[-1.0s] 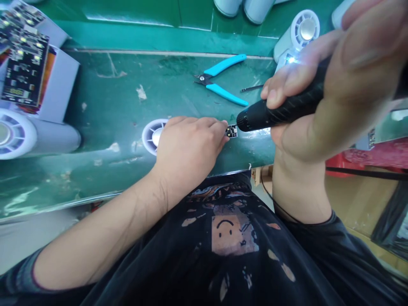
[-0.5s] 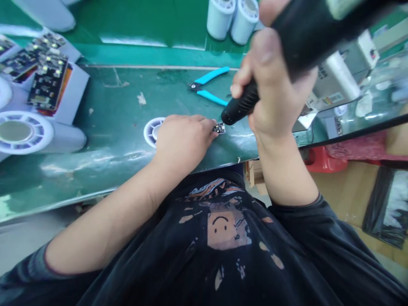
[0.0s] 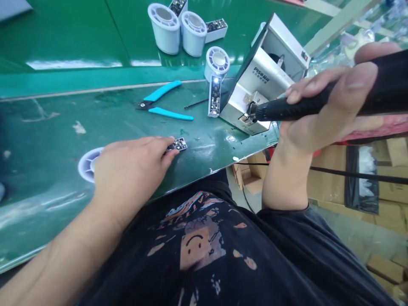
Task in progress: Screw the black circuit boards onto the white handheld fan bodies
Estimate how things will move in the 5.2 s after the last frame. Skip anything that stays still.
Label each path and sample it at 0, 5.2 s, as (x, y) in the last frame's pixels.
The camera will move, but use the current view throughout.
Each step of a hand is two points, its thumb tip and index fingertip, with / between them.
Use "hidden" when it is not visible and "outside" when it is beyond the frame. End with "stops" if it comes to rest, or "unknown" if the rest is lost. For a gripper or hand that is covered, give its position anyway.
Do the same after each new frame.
black electric screwdriver: (338, 94) (341, 119)
left hand: (175, 148)/(168, 143) (140, 192)/(153, 184)
right hand: (359, 63)/(353, 54) (405, 101)/(407, 73)

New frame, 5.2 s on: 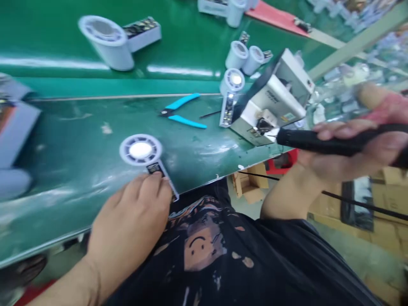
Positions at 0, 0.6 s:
black electric screwdriver: (344, 142) (351, 109)
right hand: (398, 134)/(398, 114) (334, 87)/(338, 91)

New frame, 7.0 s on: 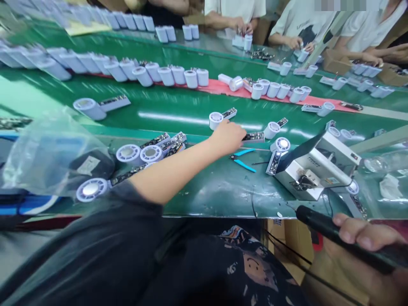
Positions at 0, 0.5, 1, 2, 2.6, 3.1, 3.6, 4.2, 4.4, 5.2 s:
black electric screwdriver: hidden hidden (285, 197) (283, 206) (283, 206) (283, 206) (283, 206) (283, 206) (283, 206) (362, 210)
white handheld fan with circuit board: (158, 152) (158, 152) (161, 152) (200, 192) (202, 185) (205, 187) (202, 184) (197, 185) stops
left hand: (241, 145)/(239, 141) (220, 125)/(218, 126) (179, 157)/(172, 155) (202, 193)/(214, 186) (195, 194)/(201, 181) (202, 193)/(205, 181) (207, 195)/(210, 189) (209, 199)/(216, 187) stops

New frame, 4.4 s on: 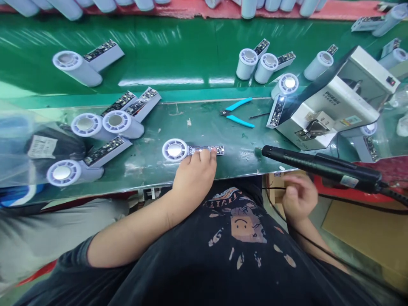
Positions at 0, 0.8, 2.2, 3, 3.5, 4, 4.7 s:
black electric screwdriver: (325, 167) outside (301, 124) (236, 118) (228, 106) (308, 107) outside
left hand: (204, 162)/(211, 150) (205, 164)/(211, 152) (206, 163)/(213, 150) (207, 160)/(212, 154) (210, 159)/(211, 153) (209, 163)/(211, 152) (212, 167)/(210, 153)
right hand: (285, 193)/(288, 178) (358, 142)/(378, 121) (322, 98)/(326, 95) (235, 108)/(236, 95) (203, 113)/(216, 104) unknown

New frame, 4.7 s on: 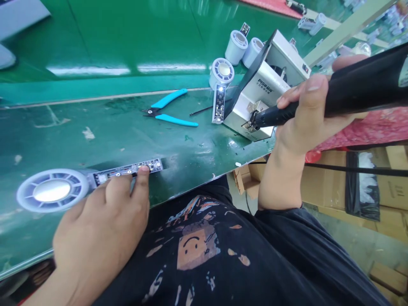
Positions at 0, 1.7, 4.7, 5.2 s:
black electric screwdriver: (338, 92) (124, 150) hidden hidden
white handheld fan with circuit board: (88, 182) (93, 178) (100, 174) (100, 171)
left hand: (138, 196)/(141, 171) (133, 183)/(145, 177) (127, 192)/(139, 171) (135, 188)/(146, 171)
right hand: (317, 64)/(343, 63) (73, 160)/(111, 130) unknown

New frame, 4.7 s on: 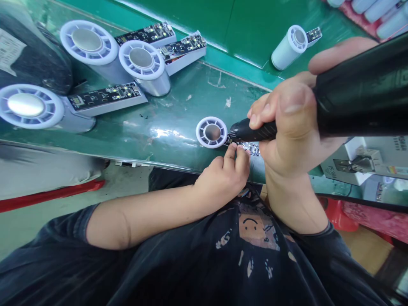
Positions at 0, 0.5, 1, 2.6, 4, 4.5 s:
black electric screwdriver: hidden (356, 67) outside (322, 119) hidden hidden
white handheld fan with circuit board: (227, 139) (225, 137) (238, 145) (227, 141) (232, 136) (290, 5)
left hand: (239, 162)/(247, 151) (240, 162)/(243, 152) (239, 170)/(244, 154) (241, 163)/(244, 150) (231, 133)/(232, 131) (271, 34)/(266, 1)

